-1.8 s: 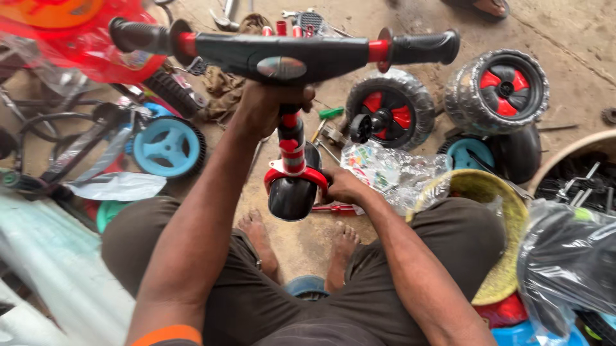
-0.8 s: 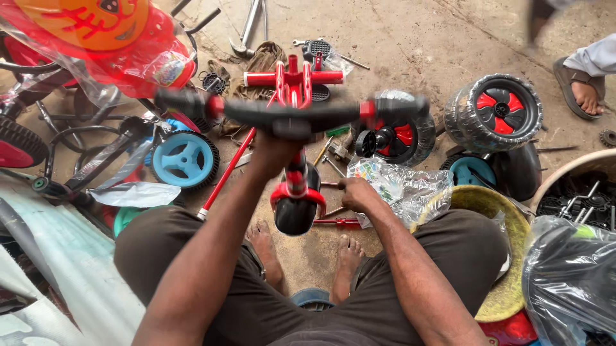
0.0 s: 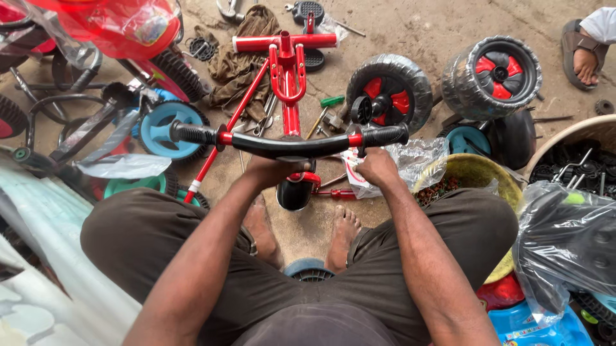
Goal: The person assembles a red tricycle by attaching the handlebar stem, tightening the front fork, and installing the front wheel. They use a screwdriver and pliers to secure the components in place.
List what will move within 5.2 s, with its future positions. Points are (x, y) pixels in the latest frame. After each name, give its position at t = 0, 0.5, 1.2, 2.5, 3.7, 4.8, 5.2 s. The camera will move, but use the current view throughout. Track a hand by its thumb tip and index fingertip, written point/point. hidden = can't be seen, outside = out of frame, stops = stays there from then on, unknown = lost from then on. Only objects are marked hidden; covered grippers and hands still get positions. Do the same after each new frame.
red tricycle frame with handlebar and fork: (293, 144) (296, 141) (270, 104) (236, 64) (301, 132) (284, 126) (287, 136)
black pedal pair with red bracket: (310, 31) (310, 31) (310, 31) (318, 36) (470, 155) hidden hidden
black and red wheel with pedal crank: (388, 98) (388, 98) (388, 98) (388, 98) (388, 98) (393, 89) (403, 86)
left hand: (308, 170)/(305, 154) (313, 156)/(309, 148) (276, 102)/(270, 101) (203, 48)/(196, 45) (314, 131)/(317, 130) (309, 134)/(294, 121) (313, 168)/(295, 154)
right hand: (359, 171)/(364, 161) (398, 109)/(391, 116) (372, 116)/(372, 120) (324, 35)/(321, 35) (487, 150)/(487, 138) (383, 124)/(380, 105) (395, 90)/(395, 90)

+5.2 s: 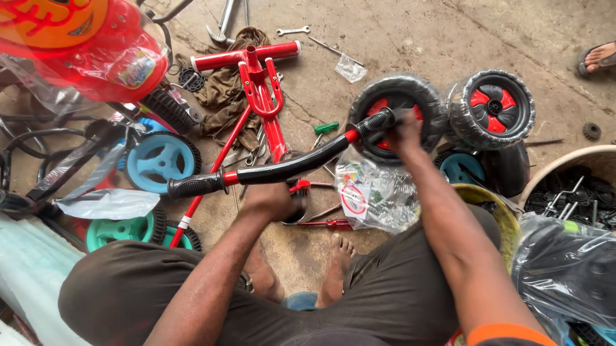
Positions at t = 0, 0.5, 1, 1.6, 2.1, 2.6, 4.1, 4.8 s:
red tricycle frame with handlebar and fork: (281, 168) (284, 158) (284, 163) (242, 89) (251, 77) (241, 66) (224, 22) (228, 25)
black and red wheel with pedal crank: (396, 119) (407, 125) (390, 136) (378, 126) stops
small black axle clamp: hidden hidden hidden (300, 163) (252, 163) (288, 148) (293, 116) (281, 129)
left hand: (308, 200)/(289, 185) (297, 190)/(282, 169) (298, 187)/(286, 170) (246, 65)/(246, 80) (266, 161)/(259, 160) (290, 129)/(293, 125) (272, 72)/(291, 78) (269, 83)/(281, 88)
right hand: (386, 118)/(386, 117) (397, 122)/(398, 119) (380, 141)/(377, 130) (297, 137)/(281, 138) (307, 108)/(292, 117) (309, 108)/(304, 114) (461, 171)/(463, 165) (305, 133)/(314, 121)

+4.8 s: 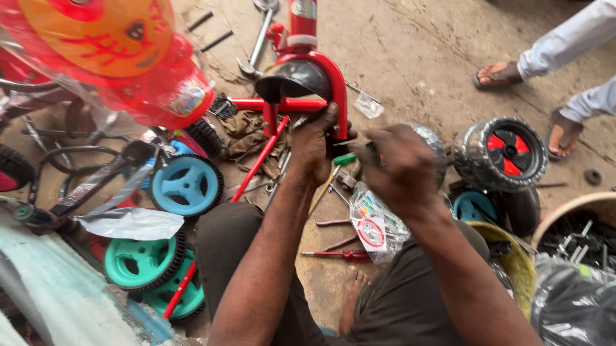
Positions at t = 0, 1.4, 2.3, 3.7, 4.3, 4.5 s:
red tricycle frame with handlebar and fork: (303, 56) (297, 52) (308, 69) (283, 43) stops
red screwdriver: (339, 255) (339, 255) (339, 255) (347, 162) (356, 130) (354, 131)
small black axle clamp: (338, 146) (328, 145) (332, 139) (275, 134) (275, 139) (276, 140)
left hand: (332, 106)/(339, 111) (322, 125)/(315, 124) (327, 116)/(316, 121) (247, 96)/(257, 105) (244, 102)/(254, 108) (244, 103)/(256, 110)
right hand: (368, 151)/(378, 140) (327, 136)/(317, 126) (338, 123)/(327, 113) (372, 187)/(368, 168) (384, 163)/(386, 139) (385, 163)/(387, 139)

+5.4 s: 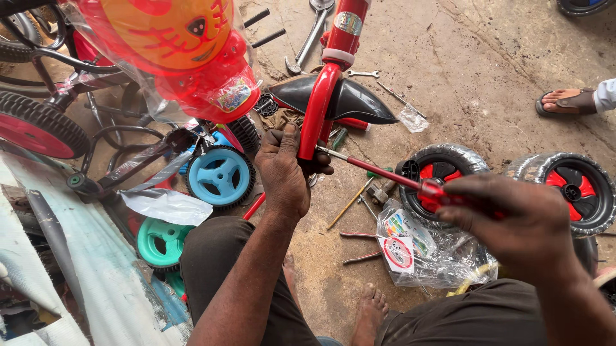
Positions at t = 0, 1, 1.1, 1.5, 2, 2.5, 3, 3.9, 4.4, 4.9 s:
red tricycle frame with handlebar and fork: (332, 72) (325, 87) (320, 84) (315, 93) (315, 98) (319, 93) (310, 79) (328, 116) (369, 115) (360, 108)
red screwdriver: (399, 180) (378, 190) (377, 190) (361, 203) (367, 194) (361, 196) (360, 189) (386, 210) hidden hidden
clear plastic bag with printed label: (428, 248) (428, 248) (428, 248) (428, 248) (428, 248) (428, 248) (428, 248) (428, 248) (448, 248) (429, 235)
small black axle clamp: (311, 165) (301, 179) (298, 175) (295, 181) (291, 189) (289, 184) (283, 170) (324, 155) hidden hidden
left hand: (287, 125)/(297, 131) (273, 138)/(281, 149) (272, 141)/(278, 150) (265, 149)/(266, 161) (265, 150)/(276, 147) (270, 156)/(282, 149) (265, 146)/(273, 138) (312, 139)/(309, 116) (375, 150)/(358, 131) (363, 138)/(375, 136)
right hand: (445, 206)/(444, 181) (429, 206)/(419, 180) (426, 202)/(414, 178) (401, 231)/(390, 198) (400, 206)/(403, 177) (405, 217)/(395, 197) (386, 210)/(387, 186) (388, 220)/(390, 207) (384, 229)/(388, 227) (395, 235)/(397, 234)

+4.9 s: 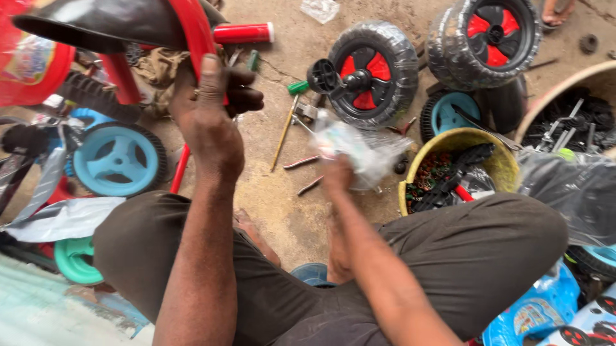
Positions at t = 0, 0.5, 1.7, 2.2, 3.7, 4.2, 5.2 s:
red tricycle frame with handlebar and fork: (183, 24) (210, 22) (200, 18) (212, 12) (218, 7) (221, 10) outside
clear plastic bag with printed label: (358, 149) (248, 170) stops
metal pliers: hidden (368, 154) (303, 149) (299, 124) (289, 106) (279, 105) (171, 132)
small black axle clamp: hidden hidden (268, 118) (274, 119) (277, 113) (280, 115) (232, 116)
left hand: (202, 64)/(228, 59) (234, 62)/(259, 57) (245, 83)/(257, 92) (252, 83)/(260, 95) (257, 80)/(262, 93) (259, 82)/(264, 93) (260, 79)/(261, 86)
right hand: (328, 161)/(329, 160) (323, 151)/(330, 148) (335, 185)/(328, 156) (332, 136)/(329, 121) (324, 118)/(335, 112) (345, 120)/(315, 73) (253, 139)/(269, 112)

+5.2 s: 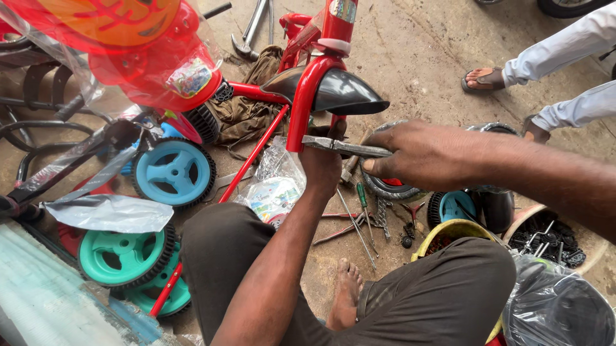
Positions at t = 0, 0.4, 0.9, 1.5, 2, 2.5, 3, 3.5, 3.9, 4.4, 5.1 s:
red tricycle frame with handlebar and fork: (329, 62) (331, 48) (322, 51) (318, 55) (307, 65) (322, 51) (318, 56) stops
metal pliers: (346, 148) (364, 132) (353, 139) (346, 141) (338, 202) (366, 213) (366, 213) hidden hidden hidden hidden
small black axle clamp: (321, 147) (310, 142) (296, 148) (302, 148) (297, 141) (302, 142) (291, 155) (299, 153) stops
left hand: (335, 125)/(332, 131) (288, 124)/(296, 117) (309, 134)/(297, 112) (296, 131)/(293, 117) (285, 113)/(287, 111) (291, 115)/(292, 114) (274, 128)/(281, 128) (285, 130)/(291, 128) (279, 129)/(287, 129) (280, 129)/(292, 124) (283, 127)/(295, 119)
right hand: (364, 168)/(364, 151) (383, 156)/(388, 136) (372, 158)/(370, 119) (389, 163)/(369, 135) (333, 212)/(342, 196) (265, 171)/(268, 163) (304, 127)/(311, 132) (306, 132)/(306, 125) (308, 128)/(311, 126) (320, 167)/(311, 169) (316, 169)/(312, 172)

